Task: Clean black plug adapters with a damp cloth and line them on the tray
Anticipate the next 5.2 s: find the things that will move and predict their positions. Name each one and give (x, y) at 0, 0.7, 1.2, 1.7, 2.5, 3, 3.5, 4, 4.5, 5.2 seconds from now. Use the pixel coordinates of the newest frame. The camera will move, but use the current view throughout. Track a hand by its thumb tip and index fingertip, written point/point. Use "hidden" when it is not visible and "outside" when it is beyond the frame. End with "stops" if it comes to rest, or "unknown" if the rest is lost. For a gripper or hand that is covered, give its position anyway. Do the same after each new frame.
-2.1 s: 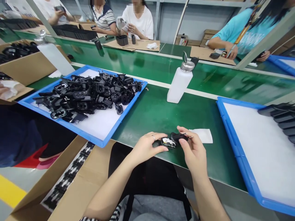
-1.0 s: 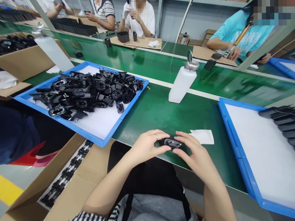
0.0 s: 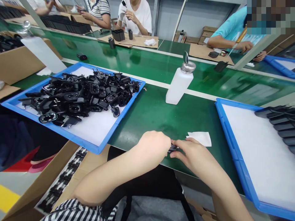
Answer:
black plug adapter body: (172, 149) (174, 146) (183, 161) (289, 119) (274, 116) (280, 116) hidden hidden hidden hidden
black pronged adapter cover: (173, 147) (174, 145) (185, 161) (292, 115) (278, 111) (282, 113) hidden hidden hidden hidden
white cleaning cloth: (200, 139) (200, 139) (200, 139) (200, 139) (200, 139) (199, 140) (219, 97) (195, 62) (198, 58) (203, 56)
black plug adapter body: (83, 57) (83, 57) (83, 57) (83, 57) (83, 57) (83, 57) (83, 57) (83, 57) (139, 69) (146, 77)
left hand: (164, 151)/(161, 152) (159, 155)/(165, 150) (168, 155)/(168, 151) (163, 147)/(162, 144) (162, 146)/(162, 144) (162, 146)/(163, 145) (162, 147)/(164, 145) (151, 134)/(151, 136) (138, 72)/(135, 69) (150, 73)/(149, 70)
right hand: (172, 152)/(170, 145) (174, 153)/(174, 154) (173, 163)/(174, 151) (282, 121)/(284, 116) (261, 123)/(261, 120) (200, 139)/(202, 133) (214, 96)/(218, 91) (192, 64)/(195, 48) (195, 61)/(199, 45) (199, 61)/(202, 46)

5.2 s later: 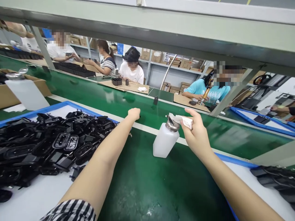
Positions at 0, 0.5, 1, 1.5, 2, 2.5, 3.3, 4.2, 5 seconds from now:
white cleaning cloth: (186, 122) (182, 126) (183, 126) (180, 126) (151, 219) outside outside outside outside
black plug adapter body: (130, 131) (135, 153) outside outside outside outside outside outside outside
black pronged adapter cover: hidden hidden hidden hidden hidden hidden hidden (76, 177) outside
left hand: (139, 117)/(138, 113) (128, 152)/(140, 133) outside/(135, 216) outside/(129, 207) outside/(124, 217) outside outside (76, 170)/(74, 175) outside
right hand: (182, 122)/(183, 109) (181, 128)/(177, 112) (181, 126)/(179, 111) (181, 127)/(178, 112) (160, 201)/(164, 178) outside outside outside/(205, 214) outside

